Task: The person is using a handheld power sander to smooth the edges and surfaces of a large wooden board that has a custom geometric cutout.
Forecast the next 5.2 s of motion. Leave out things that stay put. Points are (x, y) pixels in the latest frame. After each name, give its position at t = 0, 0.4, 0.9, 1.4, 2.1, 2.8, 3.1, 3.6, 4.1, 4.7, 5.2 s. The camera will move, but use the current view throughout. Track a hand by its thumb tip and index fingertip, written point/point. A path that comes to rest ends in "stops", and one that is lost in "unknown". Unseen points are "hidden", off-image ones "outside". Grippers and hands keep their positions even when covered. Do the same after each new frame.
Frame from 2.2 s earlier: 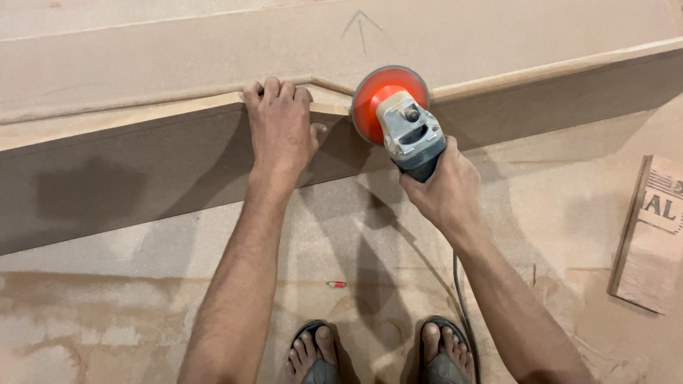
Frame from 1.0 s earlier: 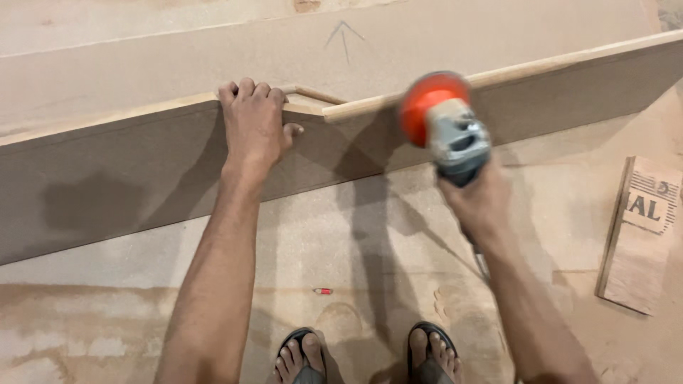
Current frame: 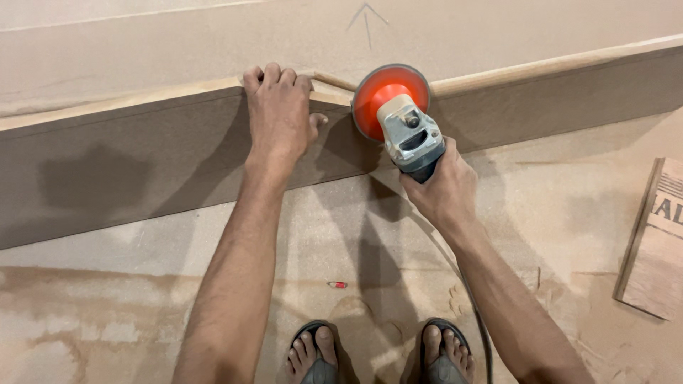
angle grinder with orange sanding disc: (407, 129) (520, 121) (596, 130) (415, 142) (643, 128) (534, 159) (466, 143) (428, 137) (562, 126) (585, 127) (393, 145)
long wooden board with angled cutout: (323, 142) (331, 145) (335, 146) (336, 143) (348, 151) (343, 149) (343, 150) (341, 149) (345, 149) (308, 155) (294, 155)
left hand: (323, 123)/(307, 90) (322, 127)/(306, 99) (321, 133)/(305, 107) (322, 126)/(305, 99) (322, 140)/(307, 116) (328, 142)/(316, 124) (320, 146)/(314, 126) (324, 144)/(311, 126) (325, 151)/(315, 130) (279, 150)/(265, 127) (267, 147)/(249, 123)
right hand: (404, 172)/(436, 141) (500, 157)/(538, 132) (560, 146)/(583, 129) (419, 183)/(447, 139) (596, 146)/(635, 127) (537, 156)/(525, 150) (456, 177)/(483, 140) (423, 173)/(459, 146) (543, 165)/(572, 129) (546, 156)/(578, 117) (403, 185)/(427, 149)

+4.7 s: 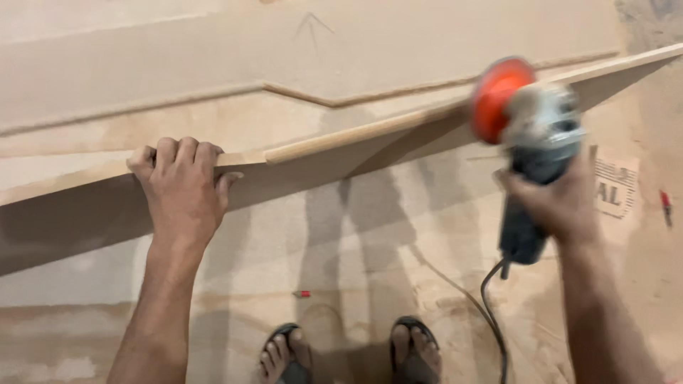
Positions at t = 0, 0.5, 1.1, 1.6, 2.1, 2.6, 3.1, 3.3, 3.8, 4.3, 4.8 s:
angle grinder with orange sanding disc: (538, 145) (355, 167) (449, 146) (486, 140) (394, 148) (522, 174) (516, 217) (518, 225) (514, 227) (501, 230) (492, 233)
long wooden board with angled cutout: (267, 180) (252, 181) (260, 179) (254, 180) (249, 179) (251, 180) (270, 174) (279, 178) (286, 185) (302, 177) (262, 172)
left hand: (235, 177)/(216, 155) (222, 174)/(199, 151) (211, 169)/(181, 152) (203, 170)/(177, 142) (202, 162)/(174, 134) (211, 170)/(184, 136) (276, 165)/(248, 151) (293, 169)/(257, 162) (390, 141)/(369, 136) (324, 166)/(307, 147) (252, 153)/(249, 137)
right hand: (503, 174)/(532, 135) (367, 208)/(389, 169) (434, 180)/(460, 153) (460, 165)/(479, 150) (388, 191)/(417, 156) (490, 182)/(506, 168) (506, 223)/(513, 203) (507, 233)/(514, 212) (508, 233)/(508, 213) (510, 235)/(493, 217) (504, 244)/(482, 223)

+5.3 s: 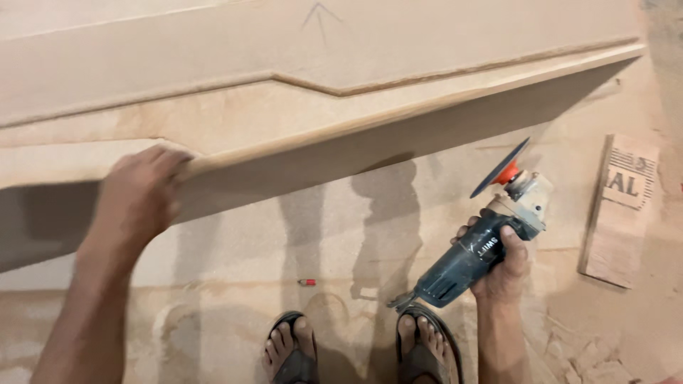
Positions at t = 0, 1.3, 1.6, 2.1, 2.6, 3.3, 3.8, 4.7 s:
angle grinder with orange sanding disc: (491, 225) (491, 178) (406, 157) (451, 140) (551, 130) (392, 157) (591, 120) (352, 162)
long wooden board with angled cutout: (267, 171) (271, 153) (274, 158) (269, 158) (270, 160) (275, 158) (264, 158) (270, 162)
left hand: (177, 178)/(187, 161) (287, 147)/(263, 131) (289, 153)/(277, 127) (285, 157)/(266, 135) (284, 157)/(265, 135) (293, 159)/(275, 134) (284, 160)/(265, 139) (273, 167)/(255, 144)
right hand: (506, 231)/(489, 210) (473, 189)/(481, 173) (395, 194)/(427, 164) (443, 180)/(476, 153) (522, 158)/(545, 141) (392, 198)/(424, 166) (560, 138)/(577, 125) (365, 202)/(395, 172)

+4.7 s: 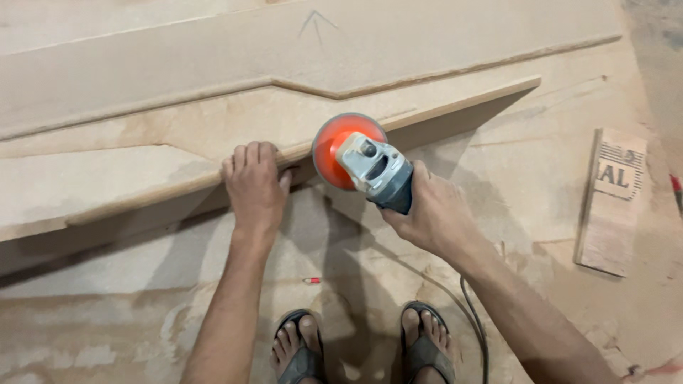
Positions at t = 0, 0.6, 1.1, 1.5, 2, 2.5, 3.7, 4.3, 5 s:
angle grinder with orange sanding disc: (372, 170) (625, 128) (461, 156) (383, 164) (613, 120) (572, 134) (651, 116) (486, 158) (424, 126)
long wooden board with angled cutout: (288, 171) (285, 177) (289, 172) (281, 171) (284, 180) (281, 181) (280, 182) (262, 154) (264, 153)
left hand: (291, 176)/(275, 154) (292, 181)/(272, 166) (292, 179)/(270, 161) (286, 177)/(263, 161) (281, 190)/(260, 170) (285, 187)/(264, 168) (280, 193)/(260, 175) (266, 146)/(241, 113) (268, 146)/(241, 119)
right hand: (387, 209)/(415, 179) (594, 147)/(618, 127) (454, 190)/(482, 157) (398, 208)/(427, 173) (586, 148)/(614, 125) (549, 156)/(560, 141) (620, 136)/(636, 124) (467, 161)/(480, 149) (413, 164)/(443, 138)

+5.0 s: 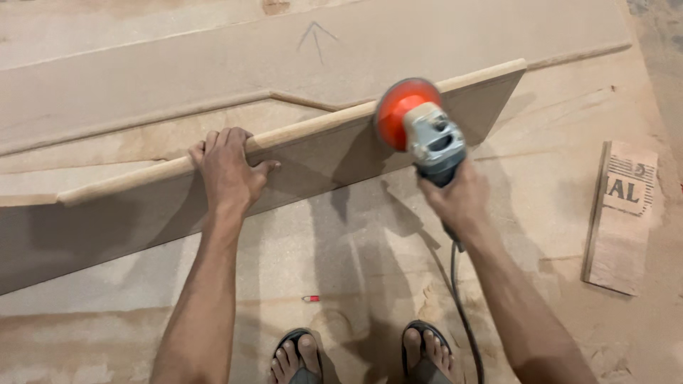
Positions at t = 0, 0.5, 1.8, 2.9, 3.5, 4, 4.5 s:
angle grinder with orange sanding disc: (430, 141) (550, 122) (363, 164) (447, 151) (509, 140) (359, 147) (383, 144)
long wooden board with angled cutout: (273, 172) (281, 178) (265, 176) (270, 182) (267, 182) (256, 181) (253, 186)
left hand: (277, 166)/(251, 141) (285, 178)/(258, 157) (290, 169)/(269, 141) (283, 177)/(258, 148) (279, 170)/(252, 139) (281, 166)/(251, 126) (281, 172)/(250, 134)
right hand: (420, 179)/(450, 152) (527, 142)/(548, 131) (368, 201)/(392, 162) (443, 189)/(471, 165) (487, 167)/(527, 140) (363, 189)/(391, 165) (383, 184)/(412, 159)

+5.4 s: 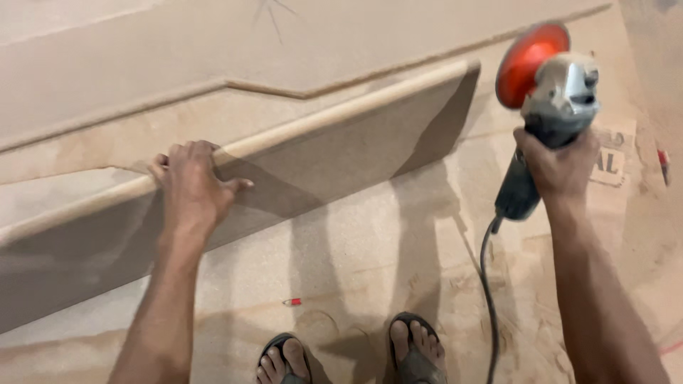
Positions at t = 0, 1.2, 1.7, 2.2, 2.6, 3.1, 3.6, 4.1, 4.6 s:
angle grinder with orange sanding disc: (551, 113) (292, 168) (336, 155) (350, 155) (295, 162) (429, 135) (551, 121) (369, 152) (347, 157)
long wooden board with angled cutout: (237, 194) (221, 195) (226, 196) (230, 197) (228, 196) (227, 197) (241, 197) (239, 195) (238, 203)
left hand: (250, 185)/(215, 152) (228, 185)/(193, 145) (232, 188)/(194, 150) (230, 193)/(193, 155) (230, 187)/(194, 143) (227, 190)/(189, 154) (230, 197)/(194, 161) (242, 186)/(208, 147) (242, 192)/(205, 149)
right hand: (521, 136)/(535, 122) (306, 210)/(326, 168) (344, 204)/(367, 163) (352, 198)/(383, 166) (321, 207)/(336, 160) (417, 173)/(447, 139) (520, 136)/(541, 120) (374, 195)/(400, 157) (363, 202)/(384, 158)

